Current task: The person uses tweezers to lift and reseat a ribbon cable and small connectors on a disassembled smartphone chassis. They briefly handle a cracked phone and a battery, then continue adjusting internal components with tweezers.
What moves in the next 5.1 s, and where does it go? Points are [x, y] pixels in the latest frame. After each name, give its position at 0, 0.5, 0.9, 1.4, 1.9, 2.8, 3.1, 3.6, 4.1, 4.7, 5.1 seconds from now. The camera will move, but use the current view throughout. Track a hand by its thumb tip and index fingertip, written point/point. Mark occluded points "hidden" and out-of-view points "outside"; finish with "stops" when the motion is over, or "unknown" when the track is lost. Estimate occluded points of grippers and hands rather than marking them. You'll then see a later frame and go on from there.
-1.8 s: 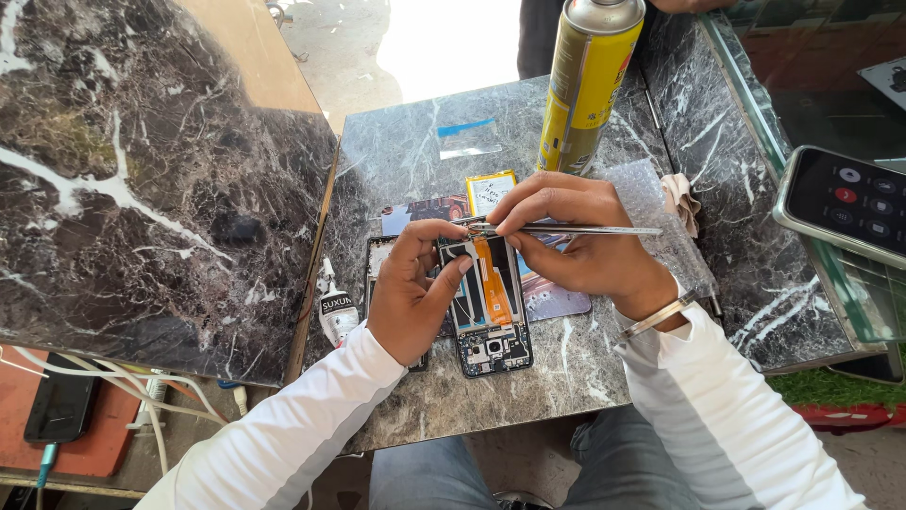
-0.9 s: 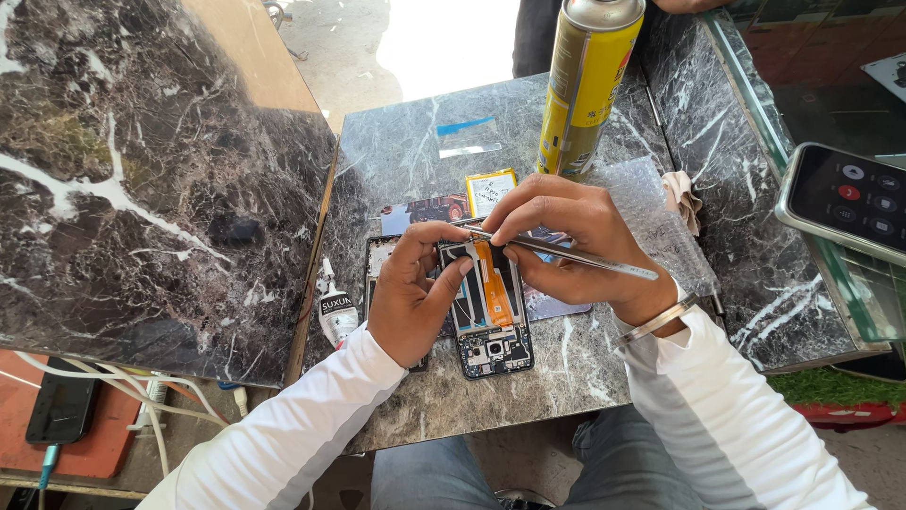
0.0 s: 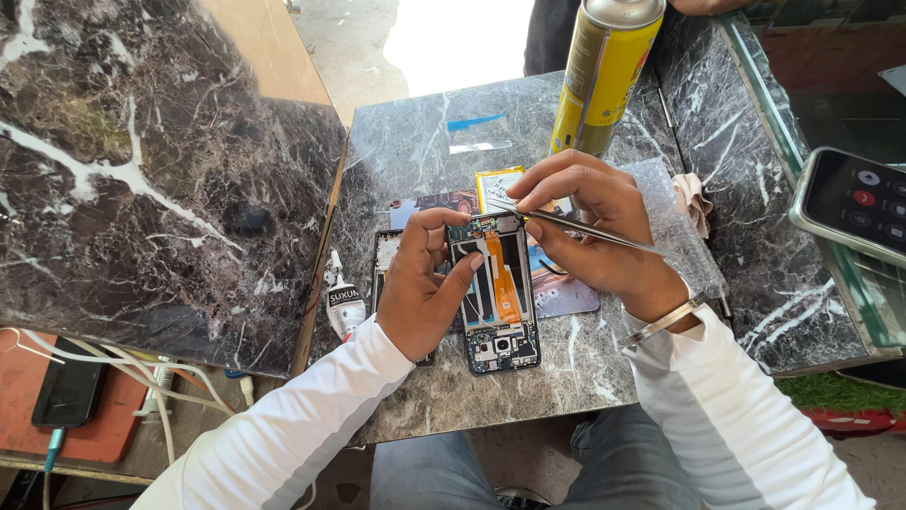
open smartphone chassis with orange ribbon cable: [494, 293] [490, 285] [492, 279] stops
metal tweezers: [575, 225] [587, 229] [575, 221] [600, 202] [594, 205] [591, 203] [586, 197] [575, 193] [589, 187] [584, 196] [591, 193]
right hand: [522, 223]/[528, 204] [522, 227]/[527, 206] [532, 223]/[540, 197] [546, 207]/[547, 172] [536, 211]/[538, 178] [536, 211]/[537, 178] [533, 204]/[540, 183] [530, 197]/[538, 192] [542, 187]/[550, 173] [529, 199]/[541, 185] [538, 193]/[550, 179]

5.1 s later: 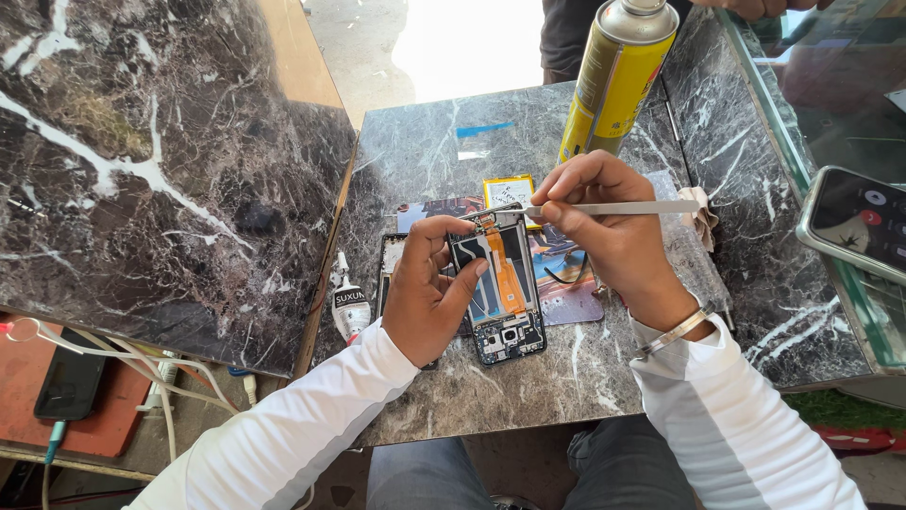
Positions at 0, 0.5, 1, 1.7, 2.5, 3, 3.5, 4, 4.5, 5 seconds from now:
open smartphone chassis with orange ribbon cable: [498, 285] [495, 283] [491, 281] [471, 217] [409, 210] [416, 222] [425, 213] stops
metal tweezers: [599, 208] [656, 208] [613, 204] [594, 198] [540, 230] [545, 235] [529, 251] [525, 254] [526, 263] [507, 270]
small green circuit board: hidden hidden hidden hidden [489, 211] [469, 263] [464, 273] stops
left hand: [482, 268]/[466, 230] [480, 265]/[462, 222] [476, 257]/[453, 207] [343, 197]/[407, 191] [418, 235]/[448, 221] [406, 238]/[432, 218] [427, 272]/[438, 205] [443, 283]/[439, 207] [443, 284]/[438, 207] [448, 281]/[444, 217]
right hand: [546, 206]/[559, 193] [612, 194]/[591, 190] [570, 190]/[548, 189] [558, 190]/[550, 181] [501, 238]/[500, 236] [491, 270]/[487, 237] [486, 283]/[481, 255] [489, 275]/[487, 259] stops

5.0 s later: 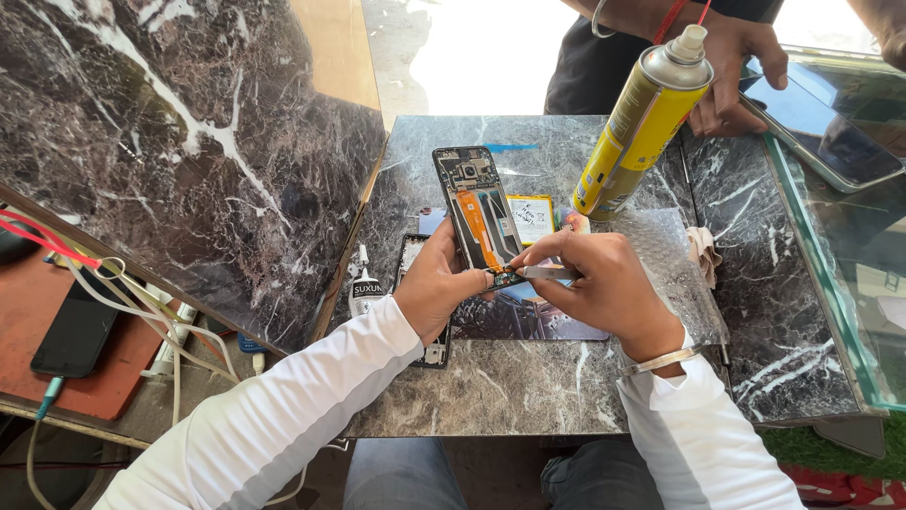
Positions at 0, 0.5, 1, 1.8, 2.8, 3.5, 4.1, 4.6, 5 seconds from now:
open smartphone chassis with orange ribbon cable: [480, 217] [478, 219] [479, 219] [476, 219] [474, 218] [477, 217] [440, 198] [446, 200] [464, 197]
metal tweezers: [549, 272] [543, 283] [560, 276] [565, 268] [569, 268] [578, 260] [576, 267] [564, 278] [638, 239]
small green circuit board: [504, 278] [503, 276] [506, 273] [511, 271] [518, 260] [540, 248] [550, 251] [520, 301] [520, 301]
left hand: [489, 277]/[490, 218] [488, 274]/[489, 217] [486, 275]/[489, 217] [498, 274]/[487, 217] [505, 265]/[490, 219] [488, 261]/[484, 214] [460, 250]/[449, 197] [459, 254]/[451, 199] [474, 265]/[467, 194]
right hand: [533, 278]/[531, 259] [523, 286]/[523, 266] [532, 273]/[542, 255] [528, 278]/[529, 261] [532, 273]/[537, 259] [551, 258]/[559, 247] [560, 254]/[567, 244] [534, 282]/[543, 269] [676, 194]/[593, 239]

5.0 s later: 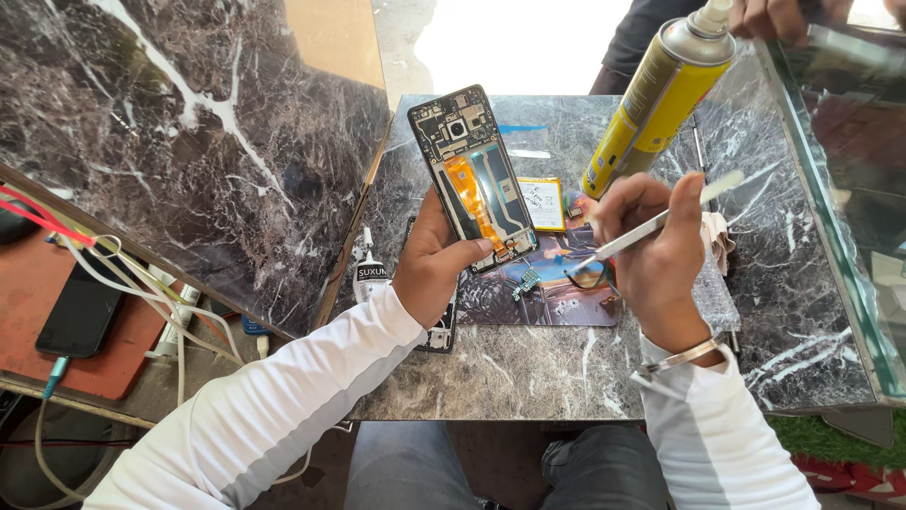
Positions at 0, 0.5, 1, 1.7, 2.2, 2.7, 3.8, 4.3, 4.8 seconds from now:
open smartphone chassis with orange ribbon cable: [473, 177] [464, 163] [470, 166] [472, 168] [484, 181] [497, 197] [512, 211] [505, 208] [504, 206]
metal tweezers: [655, 222] [610, 219] [602, 222] [609, 219] [568, 279] [554, 278] [554, 291] [556, 283] [545, 286]
left hand: [482, 248]/[476, 174] [482, 247]/[469, 160] [486, 248]/[474, 166] [487, 250]/[475, 166] [489, 255]/[491, 185] [497, 265]/[503, 187] [517, 285]/[526, 207] [506, 275]/[512, 201] [502, 275]/[512, 202]
right hand: [697, 175]/[607, 222] [563, 238]/[565, 220] [554, 238]/[554, 228] [566, 228]/[567, 218] [522, 276]/[518, 240] [527, 279]/[513, 250] [545, 270]/[544, 256] [541, 283]/[527, 256] [541, 272]/[526, 253]

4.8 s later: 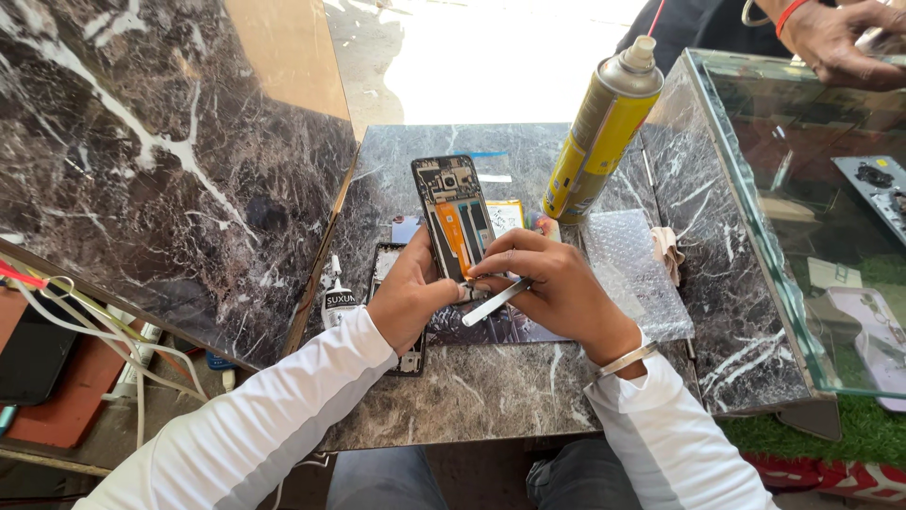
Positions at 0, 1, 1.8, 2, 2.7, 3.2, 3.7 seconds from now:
open smartphone chassis with orange ribbon cable: [457, 227] [463, 228] [469, 234] stops
metal tweezers: [497, 300] [518, 285] [533, 276] [530, 287] [504, 274] [498, 289] [495, 295]
right hand: [494, 288]/[477, 270] [505, 257]/[495, 242] [504, 243]/[507, 231] [488, 262]/[487, 242] [501, 248]/[496, 238] [488, 259]/[484, 245] [477, 270]/[480, 256]

